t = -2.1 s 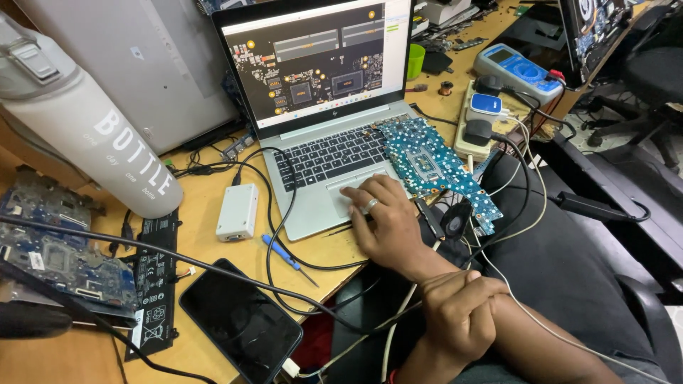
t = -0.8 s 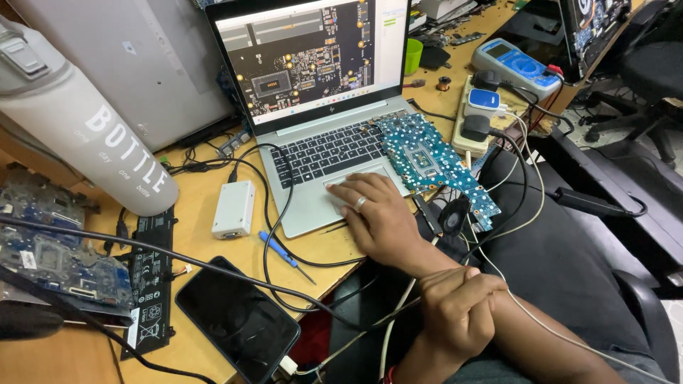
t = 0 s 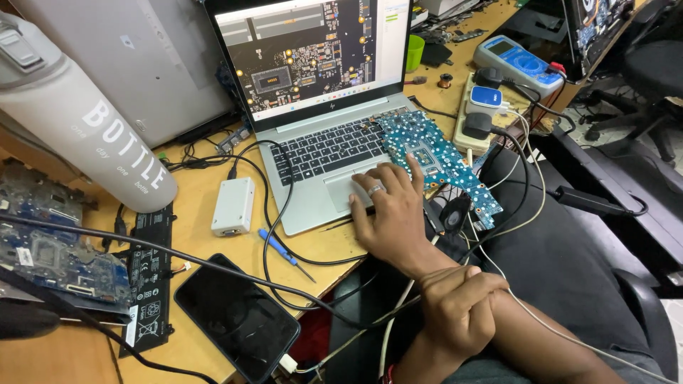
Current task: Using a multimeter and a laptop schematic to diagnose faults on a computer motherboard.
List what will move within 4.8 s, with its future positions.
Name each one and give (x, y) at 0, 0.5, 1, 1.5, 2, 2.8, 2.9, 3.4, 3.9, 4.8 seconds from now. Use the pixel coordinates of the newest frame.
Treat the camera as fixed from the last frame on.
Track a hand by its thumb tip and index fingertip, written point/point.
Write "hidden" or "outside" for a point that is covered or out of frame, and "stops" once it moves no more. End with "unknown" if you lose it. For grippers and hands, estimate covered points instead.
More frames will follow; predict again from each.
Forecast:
right hand: (351, 196)/(353, 179) (351, 197)/(349, 177) (350, 198)/(345, 185) (348, 201)/(343, 189) (346, 204)/(338, 192) (350, 199)/(342, 193) stops

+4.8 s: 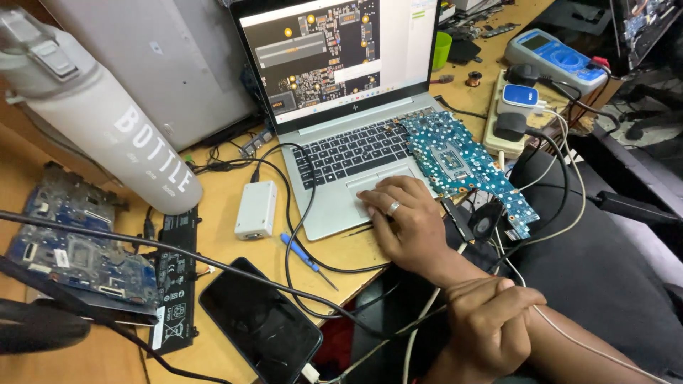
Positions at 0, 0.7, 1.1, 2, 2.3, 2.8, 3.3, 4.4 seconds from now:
right hand: (371, 206)/(361, 197) (372, 205)/(358, 198) (370, 207)/(354, 194) (384, 216)/(350, 199) (383, 214)/(352, 197) (381, 212)/(352, 197) (372, 208)/(352, 194) (360, 209)/(350, 198)

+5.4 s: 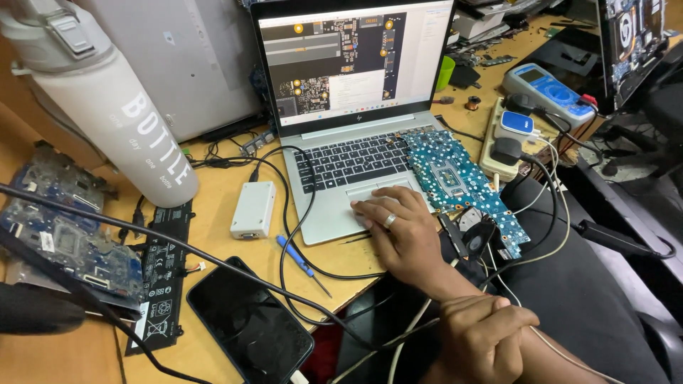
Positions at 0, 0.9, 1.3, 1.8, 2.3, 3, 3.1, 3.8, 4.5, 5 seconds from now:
left hand: (509, 307)/(538, 320) (502, 306)/(532, 324) (503, 306)/(533, 320) (503, 307)/(533, 323) (501, 307)/(532, 321) (472, 301)/(513, 287) (482, 308)/(523, 306) (489, 325)/(508, 338) (491, 325)/(510, 339) (493, 321)/(510, 340)
right hand: (366, 217)/(354, 206) (374, 214)/(355, 194) (372, 214)/(356, 194) (364, 220)/(354, 196) (362, 220)/(353, 197) (374, 209)/(363, 193) (374, 209)/(364, 193) (372, 209)/(363, 193) (369, 211)/(359, 197) (371, 214)/(352, 205)

